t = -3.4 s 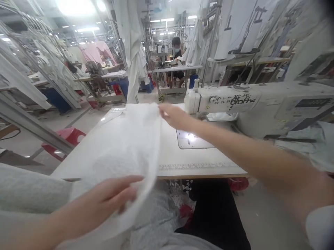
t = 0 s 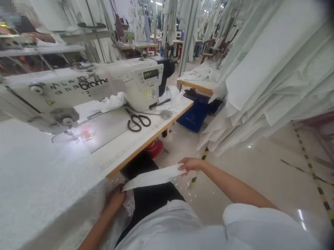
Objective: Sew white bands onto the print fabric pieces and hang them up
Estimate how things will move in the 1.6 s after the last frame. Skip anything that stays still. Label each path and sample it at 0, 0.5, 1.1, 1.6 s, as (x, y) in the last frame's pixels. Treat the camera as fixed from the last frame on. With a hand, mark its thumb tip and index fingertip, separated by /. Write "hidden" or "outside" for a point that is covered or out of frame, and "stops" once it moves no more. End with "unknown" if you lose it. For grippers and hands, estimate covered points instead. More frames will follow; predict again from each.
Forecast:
white fabric band: (154, 177) (155, 175) (154, 176) (151, 184)
left hand: (128, 187)/(129, 186) (133, 184)/(132, 180) (135, 178)/(136, 181) (149, 190)/(155, 186)
right hand: (176, 167)/(178, 170) (174, 161)/(173, 162) (173, 173)/(173, 176) (153, 180)/(156, 179)

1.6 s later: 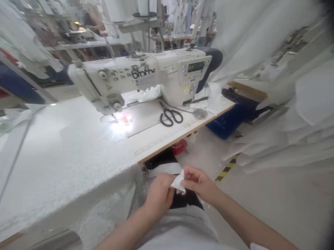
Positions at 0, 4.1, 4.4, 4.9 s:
leopard print fabric piece: (78, 174) (88, 165) (92, 176) (78, 172)
white fabric band: (178, 182) (125, 158) stops
left hand: (174, 187)/(181, 184) (116, 139)/(118, 130) (114, 132)/(116, 127) (114, 150)/(114, 140)

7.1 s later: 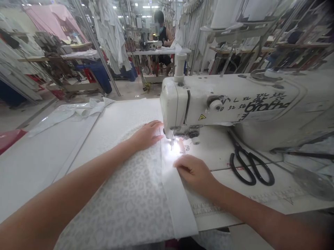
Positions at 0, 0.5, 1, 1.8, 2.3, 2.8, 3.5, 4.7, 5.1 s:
leopard print fabric piece: (130, 187) (126, 178) (123, 196) (127, 217) (129, 211) (129, 204) (116, 222) (129, 151) (128, 139)
white fabric band: (175, 191) (175, 188) (178, 207) (182, 223) (185, 218) (183, 212) (181, 228) (170, 154) (164, 135)
left hand: (161, 135)/(161, 132) (146, 191)/(150, 162) outside outside outside outside (167, 215)/(173, 194) (168, 183)/(174, 171) (167, 158)/(169, 147)
right hand: (180, 166)/(176, 171) outside outside outside outside outside outside (184, 191)/(181, 200) (179, 161)/(177, 169)

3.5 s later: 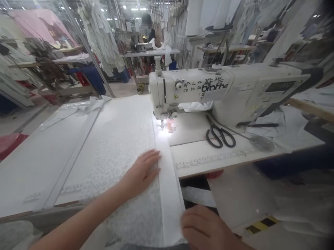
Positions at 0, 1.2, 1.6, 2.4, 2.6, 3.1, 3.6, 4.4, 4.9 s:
leopard print fabric piece: (123, 167) (128, 130) (126, 123) (128, 117) (129, 115) (128, 115) (127, 115) (126, 114) (125, 157)
white fabric band: (167, 174) (160, 133) (155, 121) (153, 117) (153, 117) (152, 116) (152, 116) (152, 116) (134, 128)
left hand: (157, 167)/(162, 156) (158, 151)/(163, 144) (158, 136)/(159, 128) (156, 137)/(162, 136) (155, 137)/(162, 134) (156, 135)/(162, 131) (156, 135)/(162, 131) (152, 128)/(158, 125) (118, 161)/(106, 167)
right hand: (186, 229)/(184, 242) (169, 152)/(167, 159) (166, 135)/(165, 142) (168, 138)/(162, 136) (167, 136)/(162, 133) (167, 136)/(163, 132) (167, 136)/(163, 132) (169, 134)/(164, 129) (167, 138)/(163, 130)

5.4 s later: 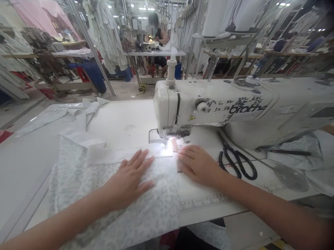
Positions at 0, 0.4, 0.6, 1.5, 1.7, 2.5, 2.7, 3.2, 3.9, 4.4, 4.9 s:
leopard print fabric piece: (115, 191) (119, 196) (118, 197) (121, 194) (120, 193) (79, 201) (63, 238) outside outside outside outside
white fabric band: (128, 153) (129, 153) (128, 153) (125, 144) (124, 144) (109, 176) (102, 205) (100, 226) (104, 219) (106, 217) (108, 213)
black scissors: (233, 156) (233, 156) (233, 156) (233, 156) (232, 173) outside outside outside outside outside outside
left hand: (153, 181)/(155, 159) (164, 171)/(169, 157) (163, 171)/(169, 156) (161, 158)/(167, 147) (159, 138)/(160, 144) (163, 198)/(157, 205) (167, 247)/(163, 245) outside outside outside outside
right hand: (179, 166)/(175, 160) (177, 167)/(170, 160) (176, 167)/(170, 159) (214, 156)/(213, 156) unknown

